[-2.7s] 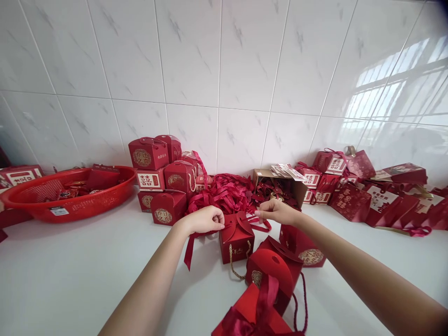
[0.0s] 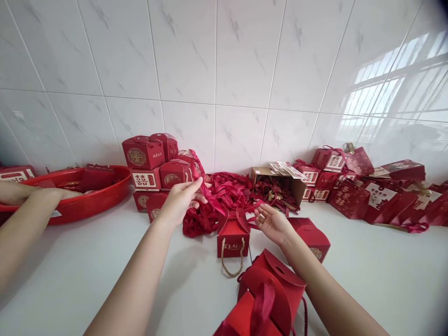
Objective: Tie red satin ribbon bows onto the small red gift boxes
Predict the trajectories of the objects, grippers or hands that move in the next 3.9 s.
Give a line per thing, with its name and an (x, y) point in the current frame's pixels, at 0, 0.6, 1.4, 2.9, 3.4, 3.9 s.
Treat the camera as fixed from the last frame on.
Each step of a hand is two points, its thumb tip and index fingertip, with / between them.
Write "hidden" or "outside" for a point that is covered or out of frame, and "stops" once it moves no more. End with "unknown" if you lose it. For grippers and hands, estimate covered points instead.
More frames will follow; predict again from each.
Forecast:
red satin ribbon: (230, 215) (232, 212) (235, 206) (231, 191) (230, 217) (233, 220)
left hand: (206, 179)/(207, 188) (204, 176)/(204, 182) (225, 162)/(223, 163) (227, 174)/(233, 173) (173, 222)/(181, 216) (226, 219)/(216, 216)
right hand: (259, 206)/(263, 206) (268, 193)/(269, 196) (259, 164)/(256, 165) (243, 185)/(228, 182) (288, 213)/(279, 216) (240, 222)/(247, 222)

